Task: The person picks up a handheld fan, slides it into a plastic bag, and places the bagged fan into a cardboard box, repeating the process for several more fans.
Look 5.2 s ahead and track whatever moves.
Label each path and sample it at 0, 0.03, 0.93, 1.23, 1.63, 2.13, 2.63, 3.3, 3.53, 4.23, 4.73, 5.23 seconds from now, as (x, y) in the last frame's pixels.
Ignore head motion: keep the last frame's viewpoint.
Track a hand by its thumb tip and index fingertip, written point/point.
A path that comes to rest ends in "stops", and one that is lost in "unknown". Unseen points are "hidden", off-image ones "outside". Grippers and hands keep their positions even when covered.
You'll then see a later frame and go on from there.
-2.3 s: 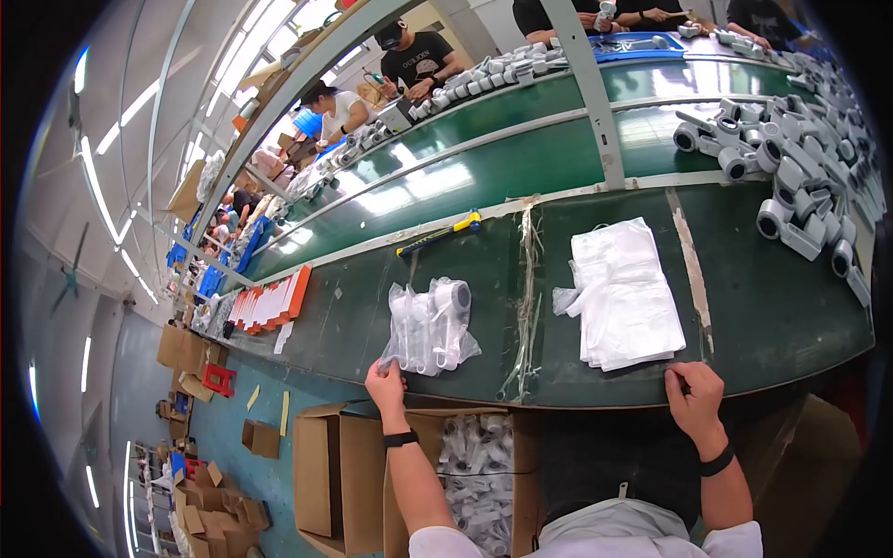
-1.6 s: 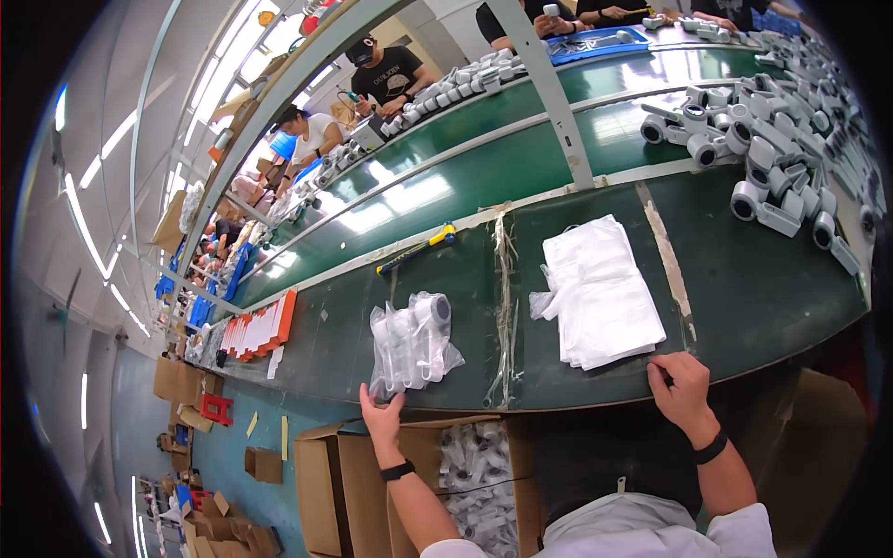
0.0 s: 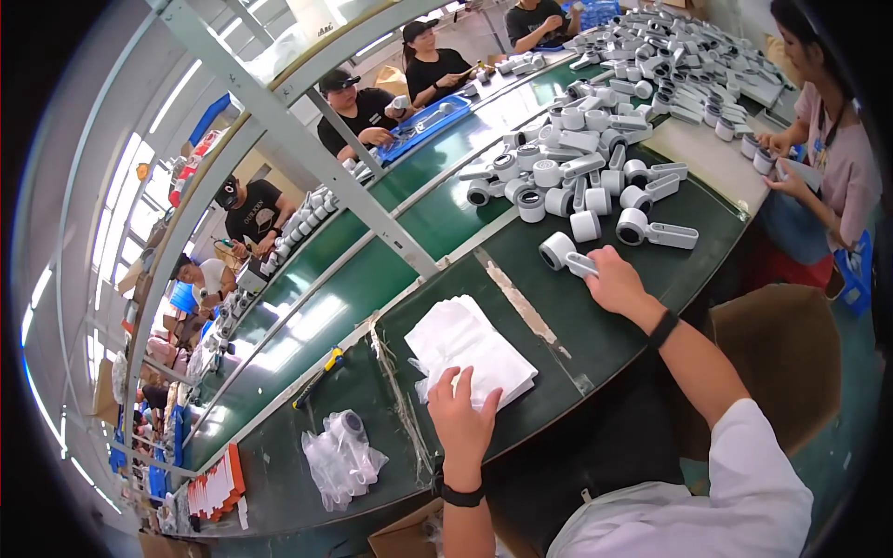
white handheld fan: (568, 257) (565, 259) (531, 367) (526, 356) (541, 338) (561, 383) (525, 448) (524, 419) (533, 432) (522, 402) (515, 363) (449, 408)
clear plastic bag: hidden hidden (472, 381) (484, 390) (490, 395) (502, 397) (498, 404) (493, 397) (498, 397) (504, 397) (523, 368) (459, 412)
left hand: (496, 391)/(475, 372) (497, 392)/(474, 373) (478, 390)/(475, 386) (506, 395)/(501, 389) (476, 397)/(476, 395) (493, 386)/(494, 385) (494, 388)/(495, 383) (486, 393)/(489, 390) (484, 388)/(488, 386) (499, 397)/(496, 395) (530, 423)/(521, 412) (502, 433)/(497, 405)
right hand: (590, 279)/(592, 254) (588, 282)/(591, 258) (541, 419)/(535, 392) (519, 409)/(527, 377) (530, 386)/(539, 364) (578, 424)/(570, 390) (567, 453)/(523, 392) (561, 426)/(525, 390) (569, 435)/(526, 386) (546, 421)/(526, 376) (529, 394)/(531, 348) (514, 398)/(511, 386)

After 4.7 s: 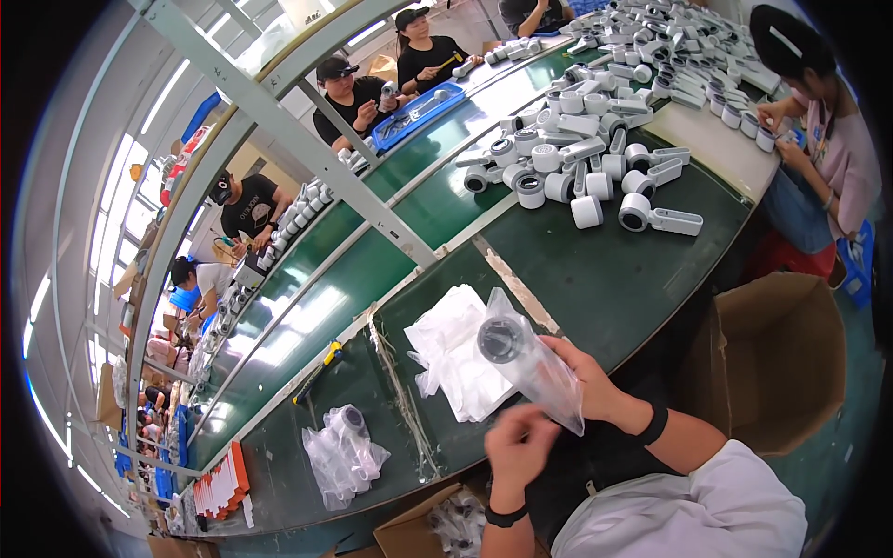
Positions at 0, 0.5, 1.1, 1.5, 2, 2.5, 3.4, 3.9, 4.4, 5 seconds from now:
white handheld fan: (519, 356) (463, 400) (304, 505) (322, 477) stops
white handheld fan: (652, 216) (652, 216) (652, 216) (652, 216) (652, 216) (649, 221) (543, 339) (545, 320) (550, 324) (553, 412)
clear plastic bag: (527, 361) (473, 404) (306, 502) (322, 477) stops
clear plastic bag: hidden hidden hidden hidden hidden hidden (481, 364) (495, 369) (503, 372) (520, 371)
left hand: (534, 416)/(526, 405) (506, 426)/(501, 397) (336, 514)/(328, 516) (337, 496)/(328, 499) (340, 481)/(330, 476) (493, 389)/(482, 378) (485, 371)/(485, 367) (478, 378)/(483, 372) (482, 379)/(479, 370) (508, 366)/(509, 361)
right hand: (533, 386)/(535, 339) (518, 391)/(514, 378) (532, 412)/(535, 410) (535, 407)/(538, 404) (558, 365)/(557, 355) (666, 240)/(669, 219) (539, 399)/(543, 361) (532, 371)/(538, 351) (538, 374)/(547, 350) (591, 426)/(561, 359)

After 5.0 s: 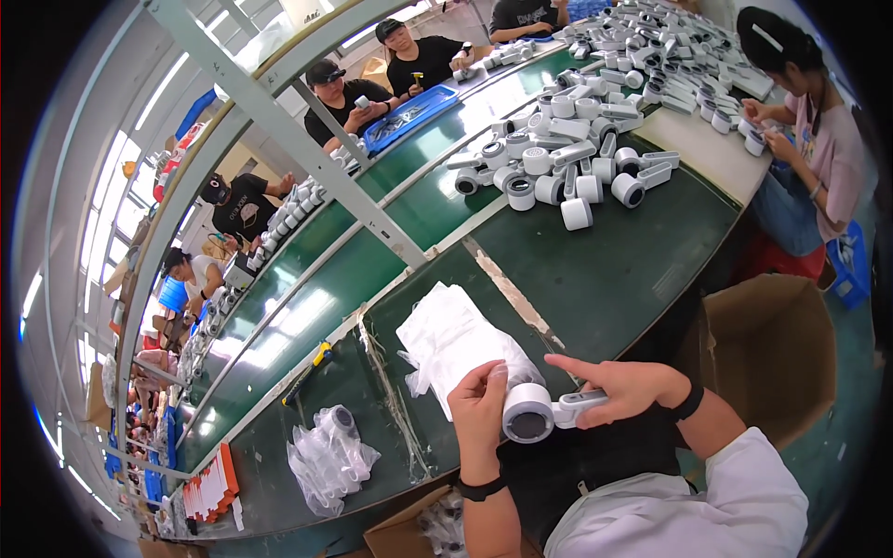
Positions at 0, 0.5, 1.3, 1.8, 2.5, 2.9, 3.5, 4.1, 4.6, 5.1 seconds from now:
white handheld fan: (544, 412) (527, 395) (525, 345) (492, 380) (288, 502) (299, 482) hidden hidden hidden hidden
clear plastic bag: (511, 371) (500, 379) (531, 352) (502, 385) (290, 501) (299, 482) hidden hidden hidden hidden
left hand: (498, 366)/(499, 361) (486, 380)/(489, 376) (554, 422)/(556, 416) (515, 421)/(501, 394) (311, 515)/(300, 517) (314, 489)/(298, 492) (357, 466)/(331, 467) (360, 464)/(334, 470) (358, 465)/(333, 469) (358, 469)/(338, 477)
right hand: (582, 425)/(551, 359) (557, 410)/(529, 366) (538, 369)/(541, 331) (520, 387)/(518, 376) (512, 422)/(512, 416) (513, 421)/(514, 418) (517, 423)/(517, 419) stops

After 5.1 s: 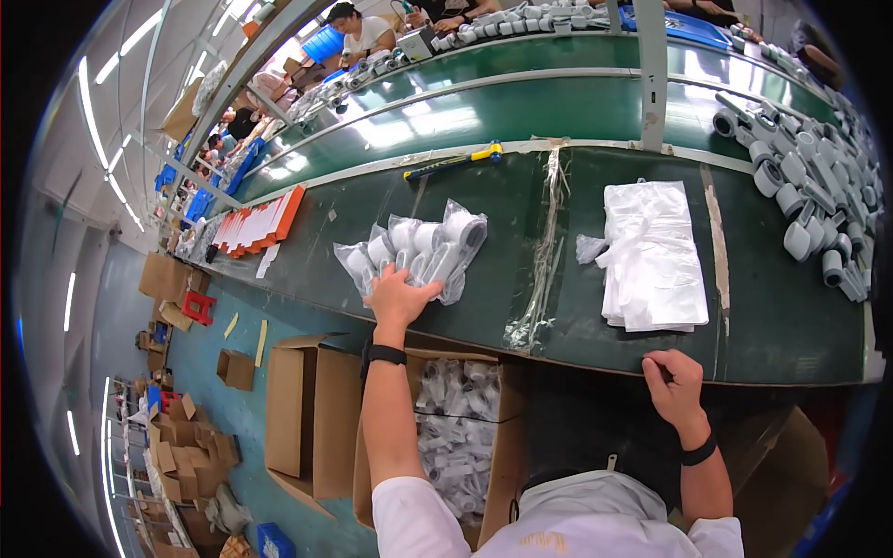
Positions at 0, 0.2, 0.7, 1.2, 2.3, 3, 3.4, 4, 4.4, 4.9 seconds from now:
white handheld fan: (800, 236) (800, 236) (800, 236) (800, 236) (800, 236) (800, 236) (797, 235) (764, 256) (762, 263) (739, 327)
bunch of bagged fans: (416, 254) (407, 263) (337, 374) (404, 472) hidden hidden hidden hidden hidden hidden
left hand: (440, 287)/(408, 281) (431, 296)/(401, 290) (372, 401)/(343, 402) (424, 471)/(408, 483) (371, 446)/(370, 446) (536, 290)/(536, 286) (535, 288)/(535, 288) (544, 288)/(543, 286) (653, 311)/(662, 294) (653, 289)/(652, 283)
right hand: (647, 360)/(650, 359) (649, 360)/(651, 358) (655, 357)/(657, 357) (671, 349)/(672, 349) (650, 358)/(651, 359) (807, 298)/(813, 288) (801, 259)/(799, 224) (772, 270)/(763, 238) (766, 275)/(773, 259) (719, 349)/(725, 332)

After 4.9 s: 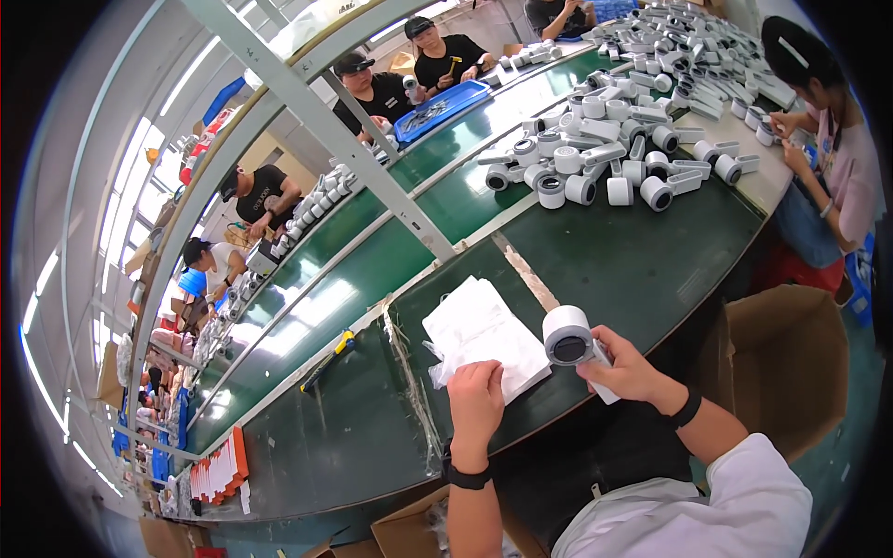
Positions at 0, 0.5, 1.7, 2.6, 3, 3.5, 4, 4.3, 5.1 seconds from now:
white handheld fan: (576, 343) (567, 335) (565, 338) (553, 404) (548, 364) (533, 359) (471, 384) (404, 394) (371, 416)
clear plastic bag: hidden (520, 365) (526, 380) (535, 384) (542, 358) (537, 368) (484, 386) (414, 396) (373, 415)
left hand: (499, 369)/(497, 365) (520, 369)/(519, 361) (489, 387)/(494, 377) (515, 389)/(518, 380) (566, 400)/(567, 391) (530, 409)/(520, 393) (515, 411)/(503, 385) (441, 427)/(422, 414) (387, 441)/(369, 443)
right hand: (579, 367)/(578, 349) (553, 385)/(565, 339) (558, 374)/(566, 341) (568, 416)/(548, 376) (552, 385)/(551, 345) (542, 366)/(535, 354) (540, 375)/(536, 373) (528, 415)/(527, 409) (553, 382)/(556, 380)

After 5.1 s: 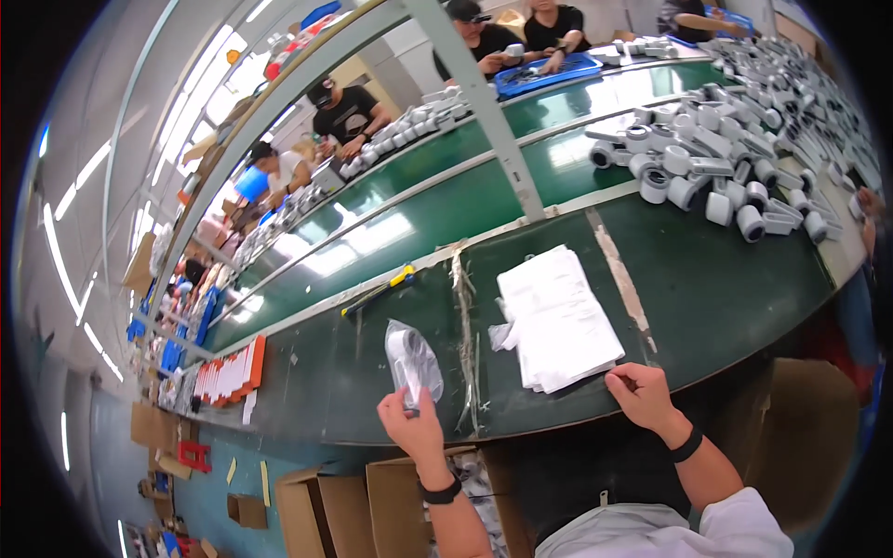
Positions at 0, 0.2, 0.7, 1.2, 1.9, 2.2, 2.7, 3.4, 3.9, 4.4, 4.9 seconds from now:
white handheld fan: (762, 225) (762, 225) (758, 226) (736, 233) (655, 318) (655, 320) (654, 323) (653, 335) (651, 326) (632, 416) (617, 385)
left hand: (419, 392)/(400, 391) (478, 386)/(469, 380) (487, 382)/(485, 378) (497, 379)/(492, 374) (571, 353)/(573, 348) (562, 337)/(562, 327) (571, 339)/(571, 328) (590, 367)/(596, 358) (573, 375)/(573, 363) (570, 360)/(574, 356) (586, 373)/(589, 357)
right hand: (607, 378)/(609, 377) (608, 379)/(609, 374) (767, 242)/(770, 215) (752, 248)/(752, 231) (662, 333)/(657, 320) (661, 336)/(659, 322) (655, 342)/(656, 326) (624, 370)/(640, 343) (622, 368)/(641, 343) (646, 435)/(642, 378) (625, 401)/(613, 365)

